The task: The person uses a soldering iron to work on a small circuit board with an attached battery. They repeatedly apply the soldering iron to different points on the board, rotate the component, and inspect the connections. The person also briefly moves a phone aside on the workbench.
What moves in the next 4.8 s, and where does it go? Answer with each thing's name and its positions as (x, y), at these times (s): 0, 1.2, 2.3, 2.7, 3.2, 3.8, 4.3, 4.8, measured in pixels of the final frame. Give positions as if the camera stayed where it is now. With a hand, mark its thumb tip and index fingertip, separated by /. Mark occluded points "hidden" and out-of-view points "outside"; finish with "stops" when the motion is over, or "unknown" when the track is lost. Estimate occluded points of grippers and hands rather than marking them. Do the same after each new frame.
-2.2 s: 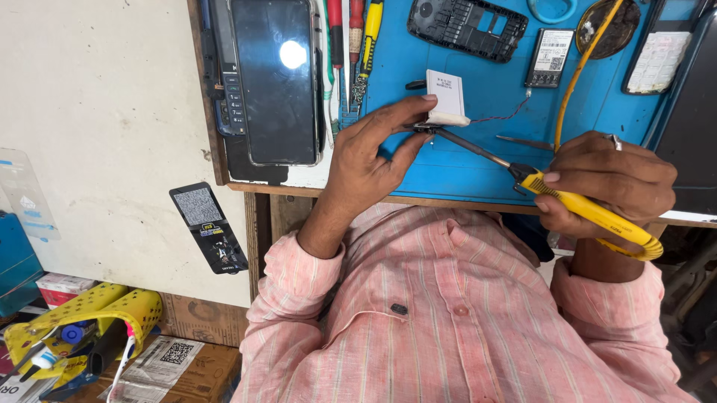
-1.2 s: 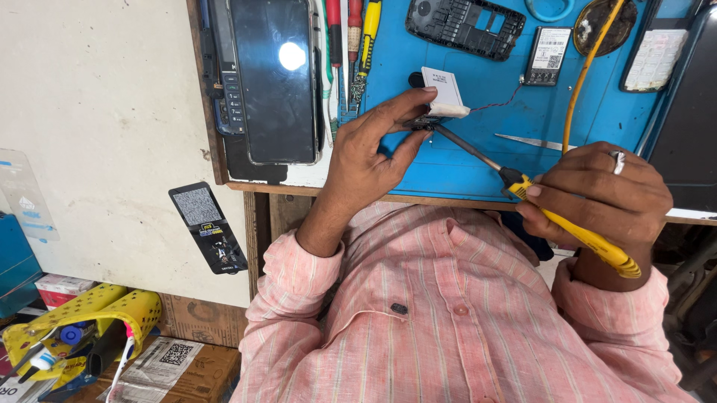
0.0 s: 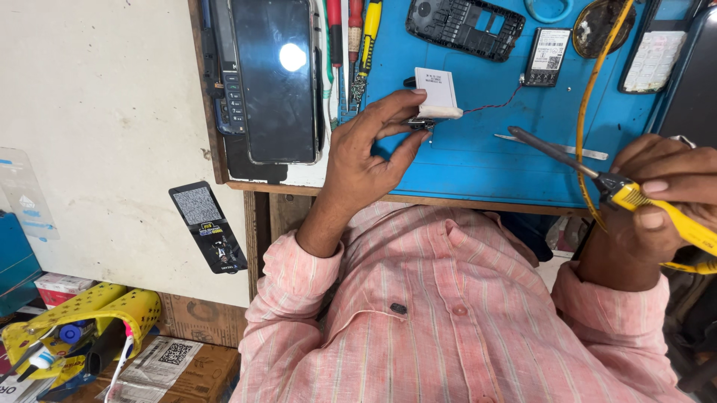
yellow soldering iron: (633, 198) (572, 94) (526, 83) (532, 78) (524, 77) (525, 82) (517, 87) (521, 87)
small circuit board with attached white battery: (430, 112) (446, 143) (446, 138) (448, 134) (445, 132) (444, 123) stops
left hand: (424, 135)/(419, 92) (416, 130)/(451, 113) (433, 111)/(453, 86) (432, 105)/(449, 92) (427, 101)/(452, 94) (426, 138)/(418, 101) (426, 127)/(418, 116) (432, 129)/(419, 115)
right hand: (642, 215)/(651, 191) (499, 177)/(565, 112) (467, 136)/(519, 110) (471, 130)/(523, 106) (470, 130)/(515, 104) stops

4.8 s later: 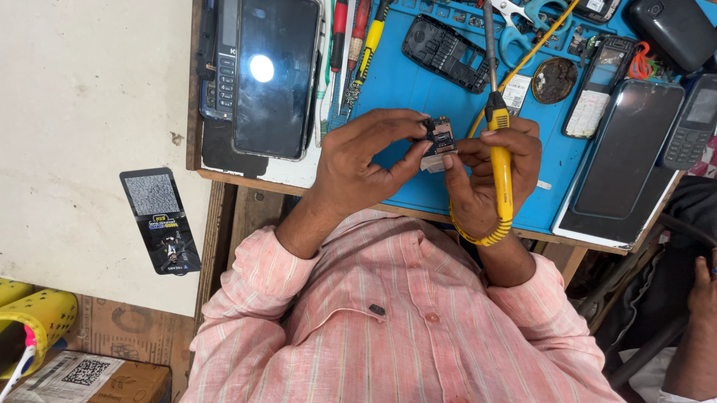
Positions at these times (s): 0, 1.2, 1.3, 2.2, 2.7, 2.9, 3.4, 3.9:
yellow soldering iron: (499, 120) (501, 123) (502, 123) (506, 123) (506, 123) (503, 124) (507, 117) (503, 105)
small circuit board with attached white battery: (438, 142) (443, 149) (443, 148) (443, 142) (443, 145) (443, 145) (444, 156) (444, 164)
left hand: (425, 143)/(419, 128) (429, 150)/(429, 131) (429, 152)/(429, 126) (439, 169)/(446, 115) (436, 172)/(449, 117) (437, 174)/(451, 120) (433, 167)/(443, 114) (429, 153)/(444, 122)
right hand: (450, 153)/(492, 133) (453, 153)/(495, 136) (454, 154)/(497, 135) (447, 137)/(483, 138) (447, 138)/(484, 139) (449, 136)/(485, 139) (458, 139)/(489, 130) (471, 130)/(498, 118)

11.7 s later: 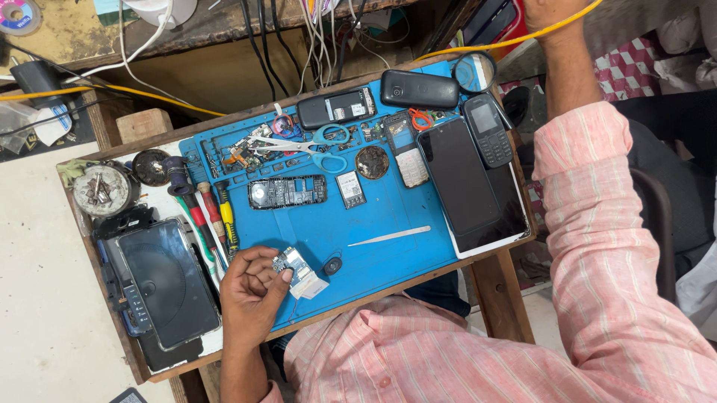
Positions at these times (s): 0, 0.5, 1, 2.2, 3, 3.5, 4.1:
yellow soldering iron: hidden hidden outside (378, 215) (381, 221) (376, 222) (368, 223)
small circuit board with attached white battery: (297, 271) (296, 268) (292, 249) (317, 232) (326, 233) stops
left hand: (288, 273)/(275, 252) (285, 269)/(272, 249) (279, 250)/(269, 232) (300, 232)/(298, 210) (309, 234)/(308, 213) (313, 235)/(310, 211) (320, 235)/(311, 209)

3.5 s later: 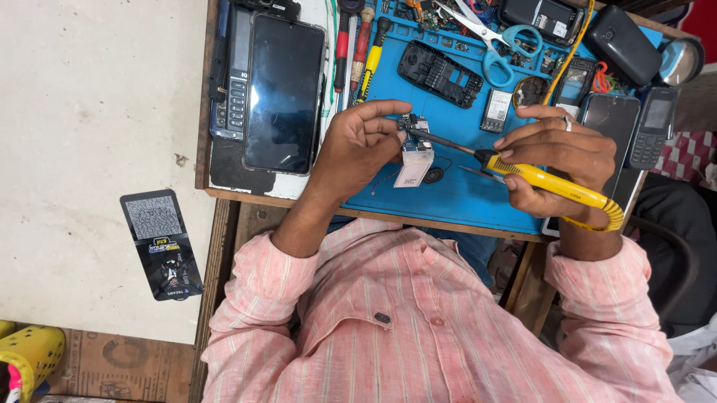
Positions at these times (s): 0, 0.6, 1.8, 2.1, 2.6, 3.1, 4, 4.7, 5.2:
yellow soldering iron: (506, 168) (510, 166) (511, 161) (506, 160) (504, 162) (496, 174) (495, 178) (493, 181) (499, 183)
right hand: (501, 168)/(510, 154) (505, 165)/(512, 154) (507, 164)/(515, 146) (501, 164)/(509, 146) (495, 165)/(505, 154) (488, 178)/(492, 172) (488, 182)/(488, 176) (484, 193)/(482, 184) (487, 192)/(490, 189)

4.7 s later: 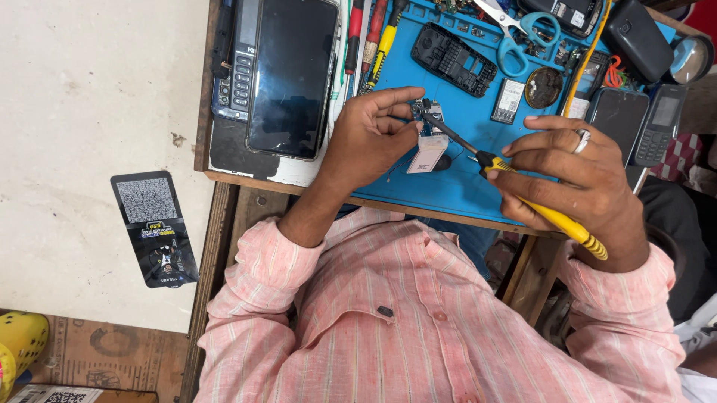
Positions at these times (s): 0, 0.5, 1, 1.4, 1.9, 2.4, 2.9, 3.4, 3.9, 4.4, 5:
yellow soldering iron: (506, 175) (514, 177) (561, 147) (581, 136) (615, 127) (621, 138) (592, 169) (538, 187) (526, 184) (523, 181) (521, 179)
small circuit board with attached white battery: (429, 130) (430, 130) (430, 127) (423, 125) (422, 119) (421, 111) (416, 91) (412, 92) (425, 108) (427, 112) (430, 113)
left hand: (421, 129)/(423, 90) (419, 129)/(421, 90) (414, 120)/(423, 90) (402, 112)/(416, 89) (408, 130)/(412, 75) (413, 125)/(413, 82) (398, 112)/(396, 68) (399, 120)/(388, 85) (406, 129)/(398, 103) (407, 131)/(405, 106) (411, 130)/(413, 110)
right hand: (496, 186)/(496, 178) (500, 186)/(504, 183) (572, 162)/(574, 131) (615, 136)/(595, 136) (645, 120)/(617, 127) (657, 138)/(623, 140) (609, 186)/(604, 156) (543, 199)/(552, 177) (527, 192)/(531, 172) (523, 188)/(531, 168) (515, 186)/(526, 169)

